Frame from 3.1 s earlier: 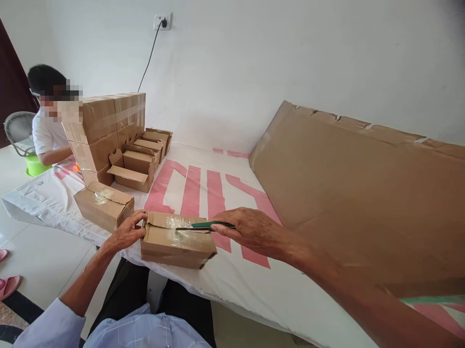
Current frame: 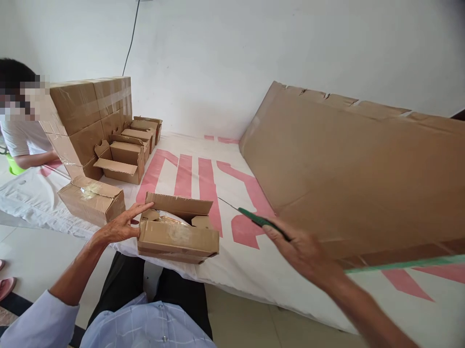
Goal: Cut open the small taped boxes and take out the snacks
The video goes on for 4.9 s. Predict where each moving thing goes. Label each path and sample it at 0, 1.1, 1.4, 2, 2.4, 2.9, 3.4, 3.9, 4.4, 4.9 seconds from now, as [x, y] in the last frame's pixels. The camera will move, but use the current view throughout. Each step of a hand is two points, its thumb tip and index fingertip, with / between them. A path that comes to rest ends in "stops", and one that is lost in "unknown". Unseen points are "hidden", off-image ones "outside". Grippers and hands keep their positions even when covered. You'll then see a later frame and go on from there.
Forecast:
small cardboard box: [177, 234] [173, 235] [171, 232] [174, 233] [172, 239] [171, 241] [177, 231] [188, 236] [184, 228] [184, 228]
red rice cracker bag: [171, 218] [171, 218] [171, 218] [171, 218] [171, 218] [162, 229] [161, 218] [184, 202] [170, 169] [163, 161]
left hand: [145, 231]/[155, 204] [154, 226]/[155, 206] [129, 218]/[137, 200] [154, 238]/[147, 200] [156, 244]/[145, 202] [157, 242]/[146, 201] [153, 246]/[145, 197] [158, 222]/[147, 183] [150, 177]/[147, 175] [151, 178]/[147, 179]

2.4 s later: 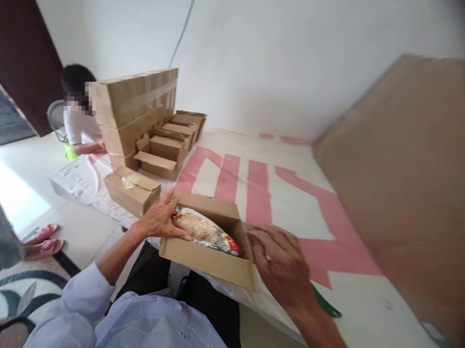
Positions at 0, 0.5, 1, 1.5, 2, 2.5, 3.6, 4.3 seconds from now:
small cardboard box: [206, 242] [204, 243] [213, 234] [227, 242] [224, 232] stops
red rice cracker bag: [205, 231] [198, 228] [202, 217] [239, 205] [222, 165] [211, 155] [210, 162] [215, 161]
left hand: [189, 243]/[180, 197] [190, 241]/[182, 196] [186, 244]/[181, 193] [196, 221]/[186, 178] [195, 171]/[188, 170] [193, 173]/[186, 173] [196, 177]/[191, 175] [202, 176]/[195, 175]
right hand: [249, 239]/[239, 233] [221, 241]/[232, 248] [227, 210]/[225, 221] [265, 177]/[266, 192] [275, 144]/[273, 142] [236, 162]/[221, 163] [223, 171]/[217, 169] [225, 175]/[218, 170]

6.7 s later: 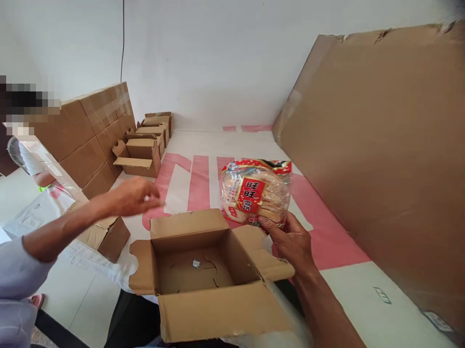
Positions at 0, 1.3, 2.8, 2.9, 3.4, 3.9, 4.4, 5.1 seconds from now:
small cardboard box: [207, 269] [166, 247] [171, 249] [174, 249] [194, 244] [195, 243] [167, 262] [162, 269]
red rice cracker bag: [256, 192] [133, 172] stops
left hand: [161, 206]/[154, 206] [143, 290]/[143, 288] [127, 258]/[132, 260] [130, 257]/[140, 252] [184, 272]/[222, 241] [178, 241]/[204, 238] [121, 273]/[129, 276] [118, 278]/[124, 277]
right hand: [258, 215]/[264, 210] [141, 171]/[148, 163] [230, 265]/[214, 244] [228, 264]/[214, 245] [220, 237]/[215, 239] [222, 245]/[220, 245] [221, 281]/[212, 262] [218, 284]/[208, 275]

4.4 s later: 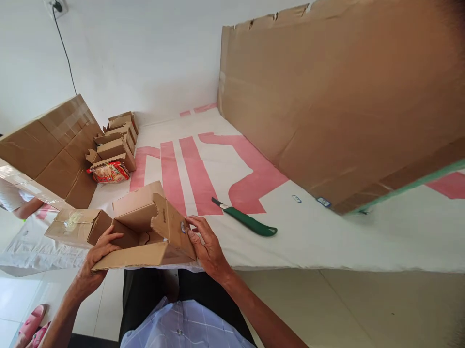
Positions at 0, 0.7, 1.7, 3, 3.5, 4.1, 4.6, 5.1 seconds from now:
small cardboard box: [149, 232] [145, 235] [147, 242] [107, 193] [98, 195] stops
small cardboard box: [78, 227] [78, 227] [78, 227] [78, 227] [78, 227] [127, 239] stops
left hand: [116, 254]/[123, 255] [114, 259]/[121, 258] [122, 269]/[138, 253] [90, 202]/[96, 196] [78, 246]/[83, 232] [117, 256]/[119, 239] [114, 235]/[118, 233] [116, 234]/[119, 230]
right hand: [190, 230]/[183, 220] [184, 230]/[177, 227] [165, 233]/[168, 241] [126, 204]/[133, 187] [125, 198]/[131, 197] [174, 211]/[170, 209] [177, 219]/[171, 212] [177, 221]/[171, 215]

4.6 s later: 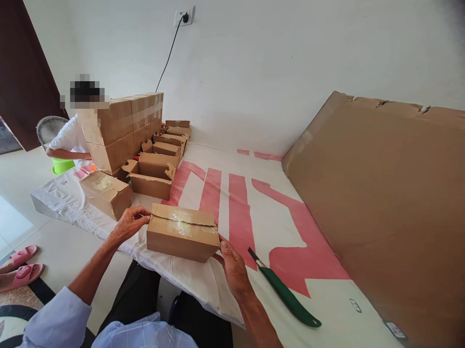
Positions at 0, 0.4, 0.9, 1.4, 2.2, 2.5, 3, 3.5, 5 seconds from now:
green-handled knife: [282, 291] [282, 291] [282, 291] [252, 268] [200, 226] [194, 223] [196, 224] [226, 230] [296, 292]
small cardboard box: [183, 232] [184, 230] [187, 231] [187, 231] [183, 235] [183, 234] [187, 235] [197, 237] [180, 235]
left hand: [150, 219]/[152, 218] [153, 219]/[155, 217] [159, 228]/[167, 219] [164, 228]/[169, 221] [160, 231]/[170, 220] [159, 231]/[172, 220] [158, 230]/[173, 224] [161, 230]/[175, 220] [171, 237]/[161, 210]
right hand: [221, 239]/[209, 229] [219, 242]/[208, 231] [234, 250]/[223, 242] unknown

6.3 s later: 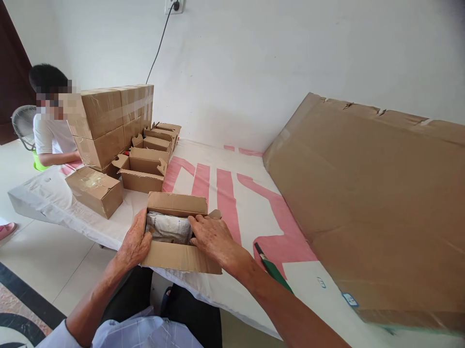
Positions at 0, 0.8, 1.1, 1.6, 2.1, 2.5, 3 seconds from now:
small cardboard box: [178, 234] [181, 236] [186, 243] stops
white snack packet: [170, 228] [181, 230] [192, 208] [195, 205] [176, 191] [175, 191] [179, 181]
left hand: [147, 234]/[151, 207] [147, 234]/[148, 208] [147, 223]/[151, 203] [173, 212]/[174, 200] [164, 197]/[160, 191] [163, 196]/[161, 190] [166, 188]/[164, 183]
right hand: [197, 237]/[192, 228] [190, 218]/[190, 227] [211, 193]/[209, 203] [213, 186]/[207, 193] [191, 201]/[186, 201] [190, 202]/[186, 203] [194, 191]/[190, 193]

